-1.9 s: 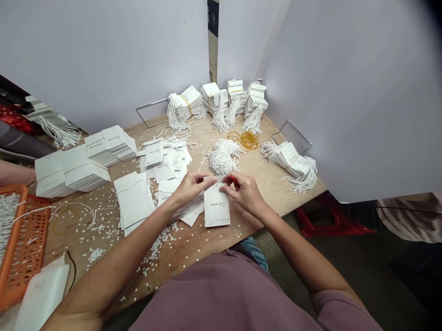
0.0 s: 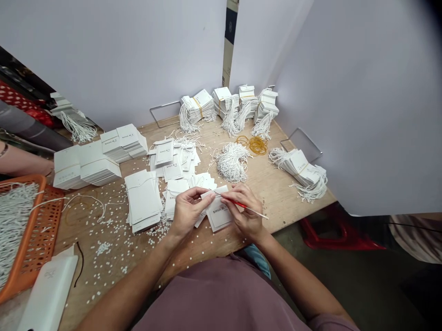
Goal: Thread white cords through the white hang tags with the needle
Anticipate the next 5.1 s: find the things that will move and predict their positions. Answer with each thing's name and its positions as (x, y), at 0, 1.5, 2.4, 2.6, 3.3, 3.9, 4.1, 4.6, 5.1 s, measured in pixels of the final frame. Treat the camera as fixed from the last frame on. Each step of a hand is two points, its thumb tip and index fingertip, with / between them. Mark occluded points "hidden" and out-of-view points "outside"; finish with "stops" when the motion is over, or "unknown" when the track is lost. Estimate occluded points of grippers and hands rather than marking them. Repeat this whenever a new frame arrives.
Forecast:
red-handled needle tool: (238, 203) (231, 174) (235, 177) (224, 181) (228, 182) (246, 185) (260, 166) (219, 190) (234, 176)
pair of white hang tags: (219, 210) (219, 203) (208, 198) (200, 206) (196, 195) (207, 195) (216, 206) (211, 214) (200, 213)
white cord loop: hidden (183, 177) (174, 178) (174, 177) (184, 200) (206, 191) (204, 187) (198, 187) (215, 185)
left hand: (217, 198)/(213, 195) (181, 160)/(174, 167) (168, 164)/(161, 170) (169, 163)/(162, 170) (199, 203)/(192, 201) (209, 196)/(216, 186) (203, 190)/(207, 181) (201, 193)/(202, 186) (196, 194)/(190, 188)
right hand: (224, 202)/(220, 195) (221, 173)/(217, 174) (219, 176)/(216, 174) (210, 182)/(206, 181) (211, 186)/(208, 185) (226, 186)/(219, 184) (240, 168)/(232, 174) (212, 198)/(202, 185) (220, 188)/(220, 192)

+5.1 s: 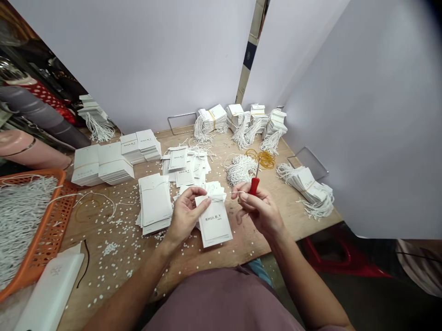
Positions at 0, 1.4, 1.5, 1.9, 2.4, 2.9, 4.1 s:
red-handled needle tool: (254, 186) (250, 162) (251, 156) (245, 181) (224, 191) (245, 195) (254, 192)
pair of white hang tags: (214, 220) (202, 208) (190, 176) (186, 159) stops
white cord loop: (233, 193) (223, 176) hidden hidden hidden hidden hidden
small white printed hang tag: hidden hidden hidden hidden (215, 198) (226, 209) (229, 217)
large white hang tag: (155, 200) (155, 200) (155, 200) (155, 200) (155, 200) (148, 206) (169, 204)
left hand: (214, 200)/(207, 194) (203, 190)/(204, 188) (190, 162)/(190, 158) (197, 155)/(189, 145) (159, 178)/(158, 170) (145, 187)/(146, 188) (165, 188)/(164, 191)
right hand: (240, 196)/(239, 200) (233, 164)/(234, 166) (233, 161)/(232, 157) (230, 185)/(231, 186) (221, 201)/(223, 197) (235, 201)/(237, 196) (236, 200)/(237, 199)

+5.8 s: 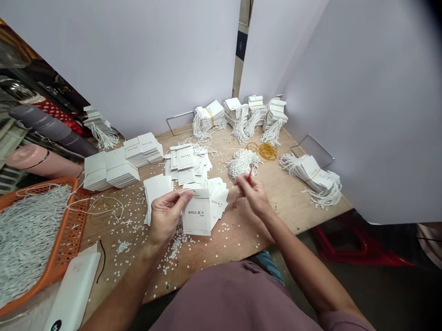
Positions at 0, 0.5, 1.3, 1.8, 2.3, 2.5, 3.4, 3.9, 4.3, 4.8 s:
red-handled needle tool: (249, 179) (248, 204) (299, 203) (304, 192) (306, 193) (311, 185) (264, 160) (295, 158) (236, 182) (248, 176)
small white printed hang tag: (197, 211) (222, 213) (275, 217) (280, 211) (284, 212) (288, 206) (241, 186) (224, 190) (220, 191) (213, 189)
large white hang tag: (197, 219) (225, 221) (276, 227) (280, 222) (285, 223) (289, 217) (239, 198) (221, 199) (218, 200) (210, 197)
white cord loop: hidden hidden hidden hidden (245, 164) (245, 146) (219, 167) (243, 165) (227, 175) (225, 177)
left hand: (197, 195)/(197, 191) (222, 200)/(218, 197) (244, 173)/(244, 178) (243, 177)/(243, 182) (248, 166)/(246, 169) (251, 135)/(249, 144) (230, 170)/(229, 171) (223, 174)/(216, 186) (222, 180)/(220, 190) (214, 177)/(211, 187)
right hand: (236, 178)/(233, 187) (231, 203)/(225, 201) (282, 197)/(273, 193) (289, 189)/(278, 188) (292, 188)/(282, 188) (297, 179)/(289, 179) (252, 158)/(247, 161) (275, 160)/(264, 160) (234, 179)/(226, 175) (231, 177)/(230, 179)

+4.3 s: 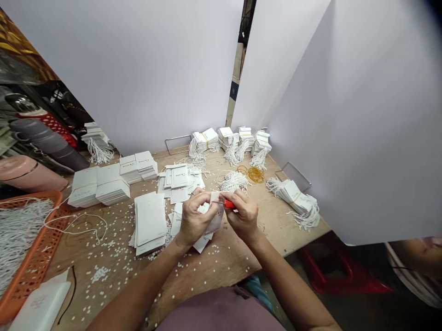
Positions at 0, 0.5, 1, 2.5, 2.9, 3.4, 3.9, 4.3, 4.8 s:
red-handled needle tool: (229, 203) (240, 198) (251, 199) (219, 204) (261, 206) (242, 213) (199, 204) (197, 204) (191, 192)
small white printed hang tag: (215, 211) (208, 209) (210, 208) (179, 178) (170, 184) stops
large white hang tag: (213, 219) (207, 216) (208, 213) (179, 181) hidden hidden hidden hidden hidden
white cord loop: (221, 196) (219, 198) (230, 202) hidden hidden hidden hidden hidden hidden
small white printed hang tag: hidden hidden hidden (211, 211) (241, 219) (229, 230) (228, 226) stops
large white hang tag: (151, 218) (151, 218) (151, 218) (151, 218) (151, 218) (151, 219) (163, 237) (168, 240) (116, 221)
large white hang tag: hidden hidden hidden hidden hidden hidden hidden (183, 241) (166, 220)
left hand: (217, 201)/(214, 210) (209, 198)/(206, 207) (207, 213)/(214, 206) (190, 178)/(182, 166) (154, 203)/(151, 196) (153, 215)/(149, 199) (162, 214)/(159, 201) (169, 215)/(168, 205) (119, 202)/(113, 204)
right hand: (227, 201)/(220, 196) (225, 198)/(224, 200) (228, 209)/(219, 199) (215, 215)/(219, 212) (249, 216)/(252, 214) (239, 217)/(238, 217) (187, 212)/(185, 214) (184, 211)/(187, 215) (175, 194)/(179, 198)

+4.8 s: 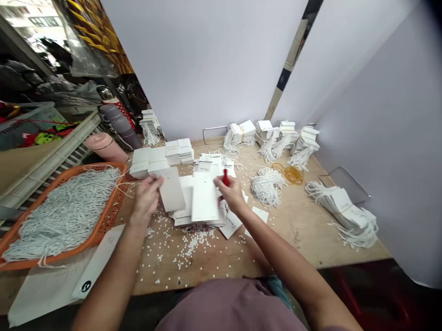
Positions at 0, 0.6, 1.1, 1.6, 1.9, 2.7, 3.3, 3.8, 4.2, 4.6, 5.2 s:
red-handled needle tool: (226, 178) (267, 207) (279, 209) (273, 216) (266, 224) (276, 216) (270, 205) (259, 215) (255, 215) (267, 221) (261, 206)
small white printed hang tag: (258, 219) (258, 222) (258, 228) (253, 221) (251, 221) (249, 221) (255, 216) (251, 211) (244, 214) (240, 210) (247, 221)
large white hang tag: (171, 189) (209, 211) (250, 246) (252, 239) (249, 242) (249, 244) (264, 236) (258, 232) (252, 231) (242, 228) (252, 229)
large white hang tag: (205, 199) (197, 197) (191, 196) stops
left hand: (166, 176)/(161, 177) (196, 191)/(192, 185) (247, 215)/(249, 209) (249, 211)/(250, 208) (248, 208)/(248, 211) (241, 206)/(240, 216) (242, 205)/(244, 214) (239, 209)/(238, 201) (240, 212)/(236, 203) (231, 207)/(227, 206) (233, 202)/(233, 188)
right hand: (212, 177)/(214, 182) (262, 215)/(265, 213) (263, 210)/(261, 209) (261, 212)/(259, 200) (260, 218)/(254, 210) (259, 211)/(257, 205) (253, 205)/(254, 198) (245, 214)/(241, 208) (245, 213)/(238, 217) (256, 218)/(255, 211) (245, 205)/(252, 215)

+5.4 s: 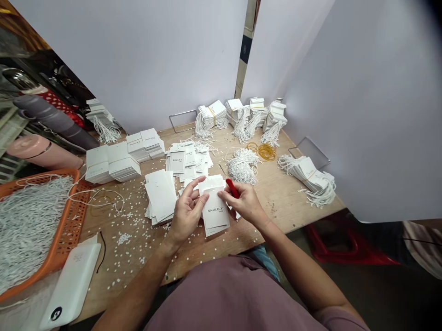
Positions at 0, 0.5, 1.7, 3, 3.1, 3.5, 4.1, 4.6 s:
red-handled needle tool: (232, 188) (230, 190) (226, 193) (230, 187) (230, 188) (227, 192) (221, 197) (252, 183)
small white printed hang tag: (215, 209) (212, 212) (210, 214) (220, 207) (220, 208) (220, 208) (218, 211) (220, 199)
large white hang tag: (215, 218) (211, 220) (208, 220) (209, 224) (209, 223) (210, 225) (210, 228) (217, 215)
left hand: (210, 194)/(206, 177) (202, 190)/(203, 180) (196, 188)/(200, 180) (214, 193)/(213, 189) (215, 193)/(213, 188) (215, 192)/(215, 189) (213, 190)/(216, 190) (206, 189)/(208, 178)
right hand: (218, 192)/(228, 199) (216, 196)/(225, 202) (216, 196)/(224, 204) (216, 189)/(216, 186) (216, 190)/(216, 185) (217, 191)/(213, 190) (222, 196)/(216, 195) (233, 187)/(236, 189)

